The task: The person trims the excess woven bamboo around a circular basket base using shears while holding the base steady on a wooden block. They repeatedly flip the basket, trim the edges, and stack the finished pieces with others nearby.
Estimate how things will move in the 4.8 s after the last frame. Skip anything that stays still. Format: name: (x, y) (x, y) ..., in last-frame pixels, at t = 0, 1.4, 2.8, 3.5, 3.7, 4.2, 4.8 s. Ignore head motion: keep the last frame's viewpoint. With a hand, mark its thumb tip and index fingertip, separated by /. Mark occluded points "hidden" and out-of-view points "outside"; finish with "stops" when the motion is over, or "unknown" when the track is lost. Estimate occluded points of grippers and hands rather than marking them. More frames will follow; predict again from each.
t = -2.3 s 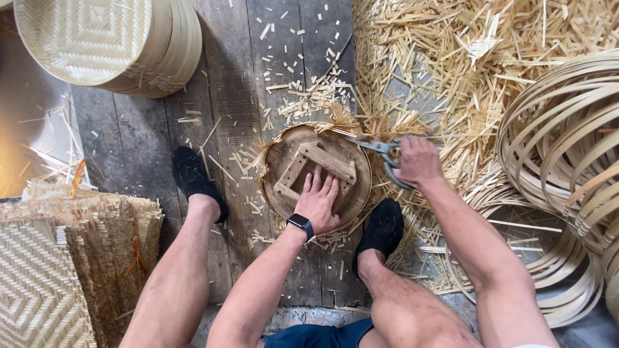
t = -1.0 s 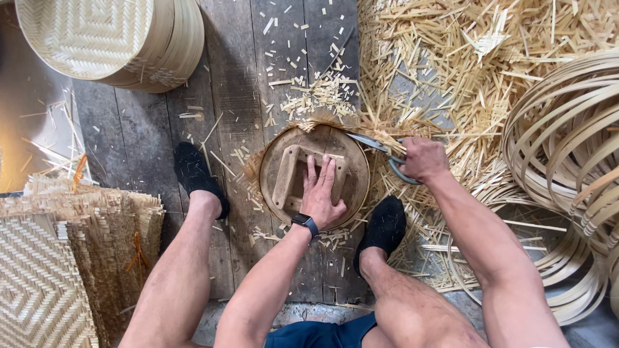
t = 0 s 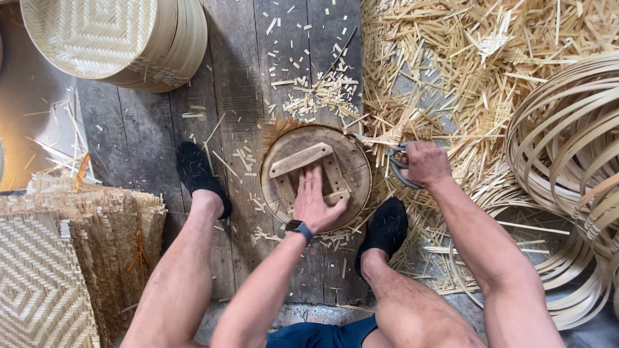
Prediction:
metal shears: (393, 155) (388, 152) (368, 144) (466, 115) stops
round wooden mold block: (316, 177) (320, 180) (318, 185) (321, 184) (319, 184) (321, 180) (327, 170)
round woven bamboo basket: (316, 178) (320, 181) (318, 186) (320, 185) (317, 184) (321, 180) (327, 171)
left hand: (340, 203)/(320, 164) (325, 221)/(337, 181) (310, 217)/(337, 199) (339, 132)/(335, 129) (338, 134)/(332, 130) (282, 152)/(278, 152) (287, 194)/(276, 191)
right hand: (400, 156)/(412, 155) (411, 146)/(415, 150) (388, 150)/(397, 148) (368, 178)/(370, 177) (367, 178)/(370, 180) (370, 189)/(373, 188) (380, 181)/(385, 171)

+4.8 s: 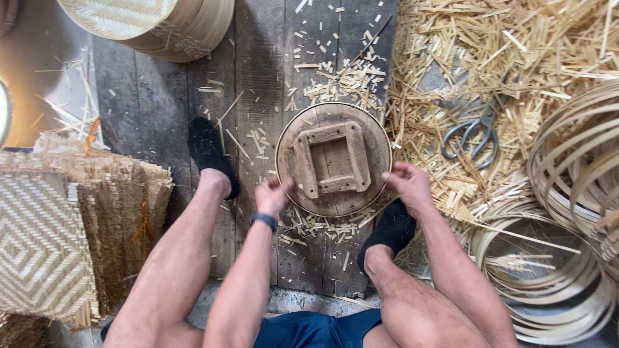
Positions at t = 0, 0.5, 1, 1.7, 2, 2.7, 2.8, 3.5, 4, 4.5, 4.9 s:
round wooden mold block: (333, 159) (329, 156) (354, 139) (349, 165) (350, 166) (348, 158) (346, 154) (347, 151) (351, 152) (331, 141) (331, 141)
round woven bamboo basket: (333, 160) (329, 157) (343, 132) (291, 125) (326, 150) (322, 61) outside outside outside stops
square woven bamboo mat: (34, 246) (34, 246) (34, 246) (34, 246) (34, 246) (34, 246) (34, 246) (34, 246) (34, 246) (40, 246) outside
left hand: (290, 181)/(278, 177) (308, 206)/(302, 202) (317, 190)/(300, 167) (211, 101)/(227, 118) (265, 110)/(272, 119) (280, 139)/(292, 127) (223, 86)/(234, 75) (150, 25)/(154, 3) (140, 91)/(103, 49) (120, 249)/(94, 246) outside
right hand: (386, 176)/(392, 166) (376, 181)/(382, 176) (365, 139)/(357, 129) (398, 170)/(372, 159) (412, 183)/(382, 177) (409, 179)/(388, 174) (407, 177)/(387, 173) (408, 175)/(387, 174) (395, 177)/(383, 181) (374, 193)/(367, 198) (386, 180)/(380, 190)

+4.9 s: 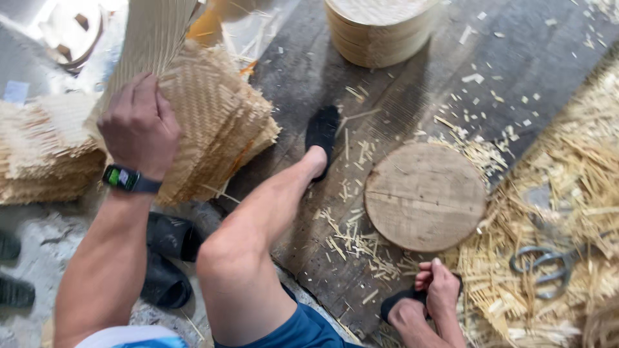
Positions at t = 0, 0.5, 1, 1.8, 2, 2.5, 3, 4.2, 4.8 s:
square woven bamboo mat: (150, 53) (432, 203) (418, 200) (426, 198) (426, 200) (405, 179) (433, 206) stops
thin bamboo hoop: hidden hidden hidden hidden hidden outside hidden (539, 223) (458, 245)
left hand: (153, 89)/(156, 78) (395, 267)/(411, 253) (373, 178)/(365, 172) (379, 179)/(371, 170) (376, 178)/(369, 170) (372, 164)/(359, 140) (410, 152)/(397, 118) (509, 267)/(505, 250) (415, 155)/(406, 174)
right hand: (436, 259)/(422, 263) (476, 249)/(474, 243) (442, 236)/(475, 221) (407, 233)/(426, 207) (412, 233)/(435, 208) outside outside outside (575, 266)/(544, 285)

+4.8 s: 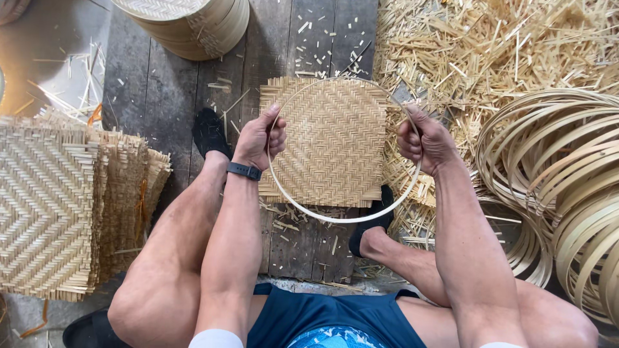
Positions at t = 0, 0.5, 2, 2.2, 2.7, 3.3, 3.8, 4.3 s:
square woven bamboo mat: (323, 142) (323, 142) (323, 142) (323, 142) (327, 129) (325, 138) (319, 150) (313, 143)
thin bamboo hoop: (344, 150) (327, 128) (320, 145) (319, 143) (327, 138) (325, 146) (319, 155) (312, 151)
left hand: (271, 107)/(276, 126) (254, 112)/(263, 110) (269, 146)/(264, 141) (269, 146)/(264, 142) (323, 90)/(322, 83) (318, 96)/(316, 102) (312, 104)/(310, 112) (300, 102)/(295, 98)
right hand: (411, 108)/(406, 134) (390, 126)/(391, 123) (368, 146)/(371, 140) (367, 146)/(369, 141) (303, 194)/(300, 162) (332, 104)/(330, 101) (354, 115)/(351, 134) (319, 89)/(321, 89)

